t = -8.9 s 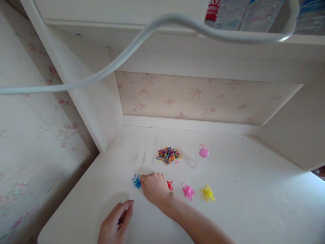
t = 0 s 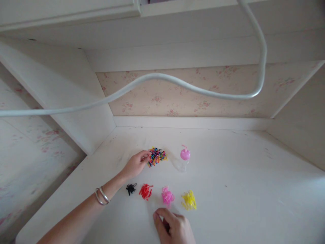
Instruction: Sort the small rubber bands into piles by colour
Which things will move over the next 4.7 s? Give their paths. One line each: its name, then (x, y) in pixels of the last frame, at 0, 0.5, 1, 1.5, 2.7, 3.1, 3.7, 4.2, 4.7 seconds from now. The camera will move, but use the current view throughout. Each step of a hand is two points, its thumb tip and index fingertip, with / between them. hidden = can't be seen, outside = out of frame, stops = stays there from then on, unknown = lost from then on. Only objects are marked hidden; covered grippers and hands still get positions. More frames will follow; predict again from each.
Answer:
small red rubber band: (150, 158) (147, 167) (136, 175) (133, 207) (149, 188) hidden hidden hidden hidden
left hand: (150, 157)/(152, 155) (146, 167)/(150, 167) (135, 176)/(140, 177) (132, 208)/(135, 211) (147, 191)/(151, 187) (148, 190)/(151, 185) (131, 202)/(132, 198) (125, 205)/(128, 203) (122, 206)/(125, 206)

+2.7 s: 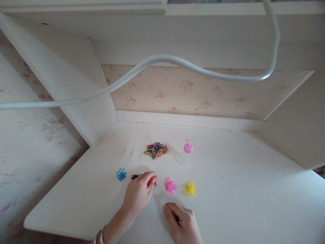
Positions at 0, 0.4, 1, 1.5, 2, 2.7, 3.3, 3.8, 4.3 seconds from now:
left hand: (153, 180)/(156, 176) (153, 179)/(156, 175) (139, 188)/(139, 186) (133, 191)/(135, 191) (131, 192)/(133, 192) (131, 193)/(133, 192) (131, 193)/(134, 191) (131, 191)/(133, 194) (130, 191)/(133, 193)
right hand: (165, 207)/(164, 217) (166, 209)/(164, 218) (165, 208)/(163, 218) (163, 196)/(164, 206) (157, 160)/(159, 161) (160, 155)/(162, 158) (164, 155)/(166, 159) (156, 155)/(160, 158) (162, 152)/(164, 155)

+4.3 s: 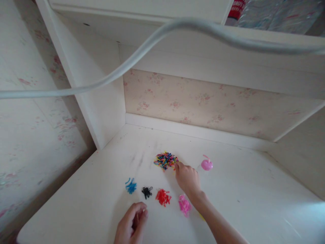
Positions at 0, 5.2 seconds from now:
right hand: (177, 165)/(178, 168) (194, 225)/(189, 231)

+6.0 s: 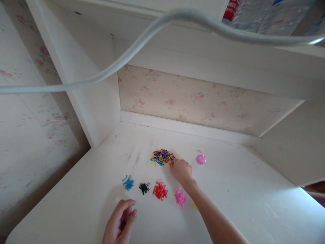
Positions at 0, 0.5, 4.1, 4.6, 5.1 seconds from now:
left hand: (137, 210)/(135, 205) (137, 210)/(135, 206) (160, 171)/(160, 172) (163, 165)/(161, 166) (181, 190)/(180, 193)

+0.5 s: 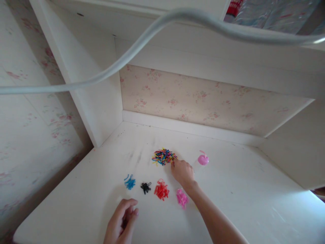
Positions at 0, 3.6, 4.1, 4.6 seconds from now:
left hand: (138, 210)/(136, 205) (162, 171)/(162, 172) (164, 165)/(163, 166) (182, 190)/(181, 193)

